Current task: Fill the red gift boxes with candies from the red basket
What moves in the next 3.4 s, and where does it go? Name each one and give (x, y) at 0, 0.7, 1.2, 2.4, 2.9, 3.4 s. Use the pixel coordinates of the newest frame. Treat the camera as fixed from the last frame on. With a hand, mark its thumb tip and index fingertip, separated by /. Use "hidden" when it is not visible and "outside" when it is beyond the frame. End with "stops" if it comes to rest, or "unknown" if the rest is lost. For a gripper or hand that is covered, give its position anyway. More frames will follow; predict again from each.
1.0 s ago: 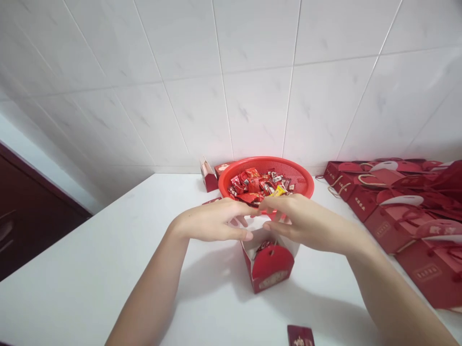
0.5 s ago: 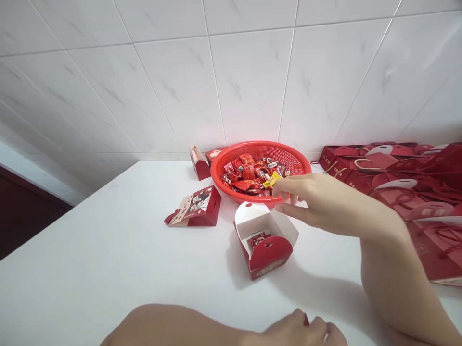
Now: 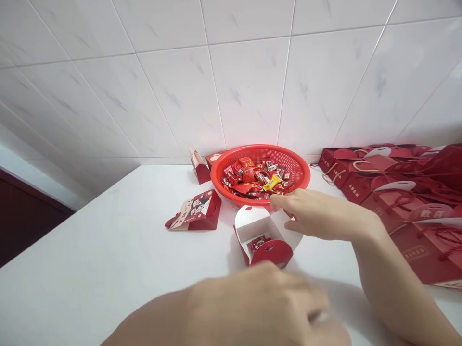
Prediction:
small red gift box with rounded flaps: (266, 242) (264, 255) (262, 265) (271, 272) (270, 265) (269, 268)
left hand: outside (260, 239)/(247, 240) (260, 242)/(252, 239) (269, 298)/(266, 235) unknown
right hand: (294, 220)/(287, 219) (277, 241)/(291, 233) (276, 288)/(274, 247) (269, 269)/(275, 243) (291, 279)/(289, 263) (296, 239)/(299, 238)

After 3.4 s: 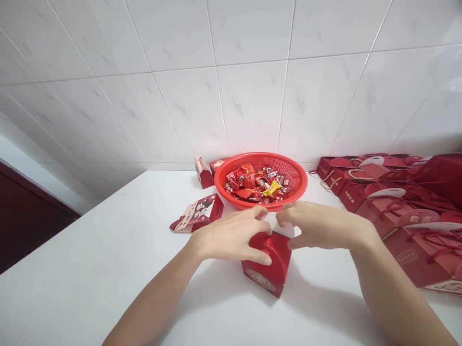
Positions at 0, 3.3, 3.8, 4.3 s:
small red gift box with rounded flaps: (267, 262) outside outside hidden
left hand: (273, 263)/(266, 246) (282, 201)/(281, 190) unknown
right hand: (293, 239)/(295, 238) outside (302, 258)/(292, 256) (273, 267)/(263, 265)

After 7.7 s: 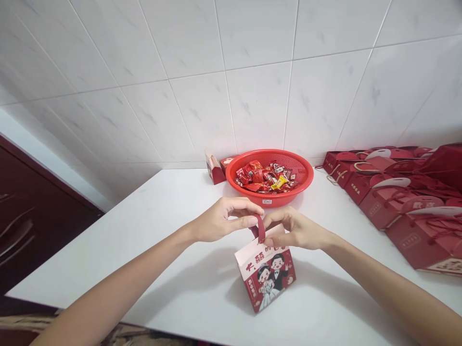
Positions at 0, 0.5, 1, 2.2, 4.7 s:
bride-and-groom gift box with ribbon handle: (267, 274) (268, 273) (254, 251) (272, 238) hidden
left hand: (259, 221)/(264, 218) (259, 220)/(262, 216) (263, 215)/(251, 213) (261, 218)/(264, 216) (232, 250)/(238, 249)
right hand: (266, 246)/(262, 242) (264, 245)/(264, 243) (267, 217)/(260, 224) (271, 213)/(266, 218) unknown

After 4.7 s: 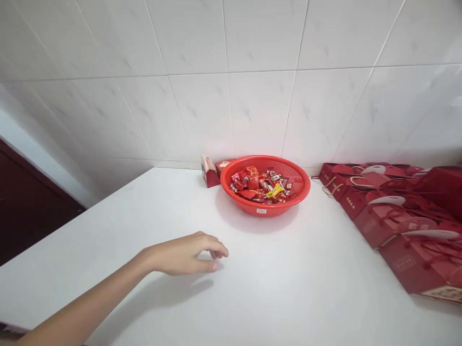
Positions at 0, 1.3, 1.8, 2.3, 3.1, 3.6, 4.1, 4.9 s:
open-top cream and red gift box with cartoon faces: (209, 172) (208, 169) (198, 197) (265, 252) (269, 251) stops
left hand: (221, 266)/(228, 263) (206, 159)/(207, 158) (197, 170)/(194, 167) (256, 220)/(258, 215) (259, 205)/(265, 183) (260, 202)/(264, 194) (269, 203)/(269, 199) (279, 186)/(274, 188)

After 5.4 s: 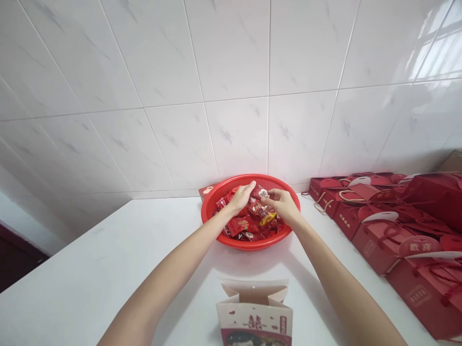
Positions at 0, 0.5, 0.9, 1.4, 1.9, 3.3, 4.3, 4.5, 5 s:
handful of wrapped candies: (263, 194) (272, 185) (272, 194) (266, 198) (267, 198) (273, 200) (272, 190) (272, 196) (276, 194)
left hand: (259, 180)/(254, 194) (257, 189)/(263, 192) (262, 193)/(265, 193) (266, 190)/(267, 194) (265, 188)/(261, 194) (268, 231)/(265, 228) (272, 203)/(261, 197) (263, 227)/(263, 222) (264, 216)/(269, 211)
right hand: (258, 198)/(263, 197) (270, 187)/(271, 190) (264, 199)/(266, 191) (261, 194)/(264, 202) (260, 198)/(266, 199) (266, 196)/(275, 197) (266, 194)/(270, 192) stops

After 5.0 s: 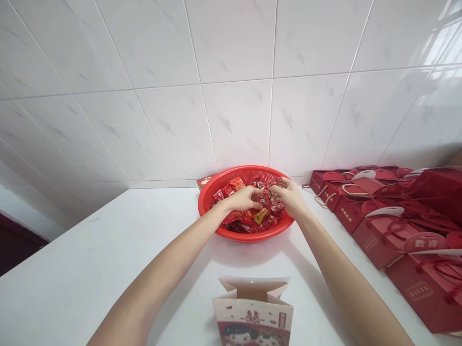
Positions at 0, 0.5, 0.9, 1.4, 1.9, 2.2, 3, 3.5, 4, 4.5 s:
left hand: (263, 209)/(268, 204) (262, 207)/(267, 203) (254, 210)/(262, 212) (271, 227)/(283, 215) (259, 213)/(265, 199) (256, 198)/(260, 189) (255, 178)/(249, 187) (269, 183)/(265, 187) (270, 224)/(278, 218) (270, 224)/(273, 219)
right hand: (267, 187)/(273, 185) (270, 188)/(273, 179) (272, 174)/(276, 178) (272, 180)/(279, 177) (273, 181)/(278, 178) (273, 182)/(277, 178) (273, 181)/(277, 178) (267, 182)/(271, 181) (273, 180)/(279, 177) (272, 181)/(278, 177)

